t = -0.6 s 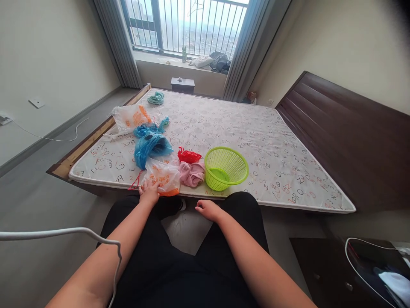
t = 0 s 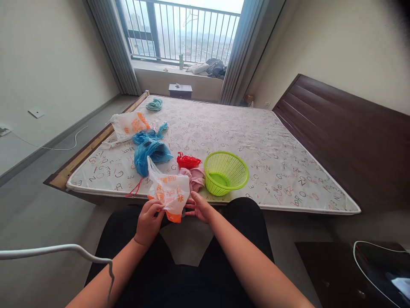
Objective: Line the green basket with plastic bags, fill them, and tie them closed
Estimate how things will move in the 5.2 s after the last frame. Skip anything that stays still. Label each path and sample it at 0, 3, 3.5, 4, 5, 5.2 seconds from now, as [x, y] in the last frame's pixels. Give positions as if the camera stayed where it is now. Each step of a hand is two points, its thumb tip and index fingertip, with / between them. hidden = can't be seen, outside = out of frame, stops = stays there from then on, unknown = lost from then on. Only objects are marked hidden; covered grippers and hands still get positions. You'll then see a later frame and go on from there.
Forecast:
green plastic basket: [225, 173] [189, 178] [190, 176] [192, 176] [199, 169] [196, 168]
white plastic bag with orange print: [170, 193] [186, 162] [188, 159] [189, 159] [187, 165] [186, 168]
left hand: [163, 206]/[164, 208] [173, 176]/[167, 166] [175, 178]/[172, 167] [175, 178]/[173, 169] [180, 177]/[182, 168] [176, 177]/[170, 165]
right hand: [189, 193]/[186, 192] [201, 180]/[209, 164] unknown

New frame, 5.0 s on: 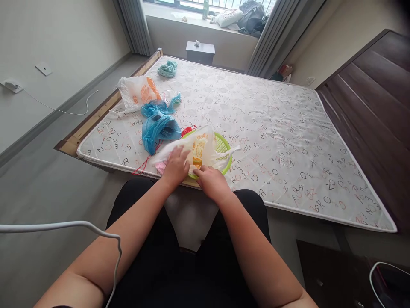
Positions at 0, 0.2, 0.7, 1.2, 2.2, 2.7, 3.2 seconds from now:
green plastic basket: [210, 156] [207, 154] [207, 149] [207, 150] [204, 162] [205, 163] [206, 172]
white plastic bag with orange print: [197, 151] [195, 153] [201, 152] [202, 154] [203, 162] [204, 164] [206, 171]
left hand: [187, 162]/[191, 152] [184, 160]/[178, 146] [196, 162]/[180, 148] [191, 164]/[186, 153] [183, 160]/[181, 153] [186, 159]/[185, 152] [187, 154]/[186, 154]
right hand: [198, 177]/[195, 176] [203, 179]/[204, 175] [216, 170]/[216, 171] [224, 158]/[236, 150] [233, 153]/[229, 151] [235, 154]/[241, 145] [235, 151]/[235, 154]

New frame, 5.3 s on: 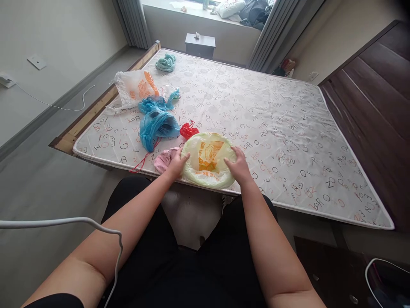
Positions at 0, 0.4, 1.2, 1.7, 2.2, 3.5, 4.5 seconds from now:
green plastic basket: [208, 161] [210, 163] [218, 171] stops
white plastic bag with orange print: [208, 159] [210, 161] [217, 169] stops
left hand: [189, 153]/[189, 149] [192, 162]/[195, 153] [197, 170]/[202, 159] stops
right hand: [226, 158]/[230, 147] [225, 161]/[223, 158] [216, 161]/[214, 160] [215, 161]/[213, 159] [214, 161]/[212, 160] [213, 162]/[211, 161] [213, 157]/[208, 157]

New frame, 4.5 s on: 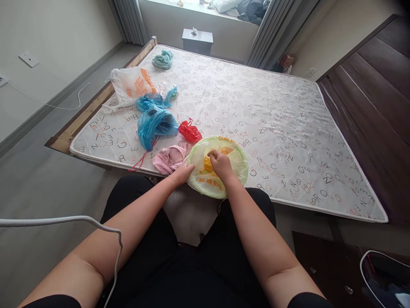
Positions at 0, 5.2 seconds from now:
green plastic basket: [217, 167] [184, 170]
white plastic bag with orange print: [216, 165] [185, 168]

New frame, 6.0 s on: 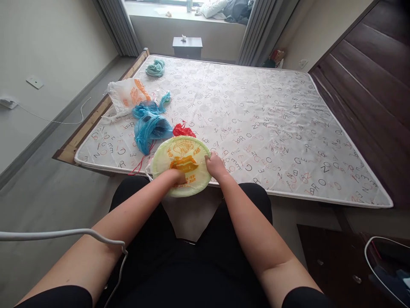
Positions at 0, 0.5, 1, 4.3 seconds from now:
green plastic basket: [180, 165] [182, 159] [191, 154] [201, 154]
white plastic bag with orange print: [181, 164] [182, 159] [191, 154] [200, 154]

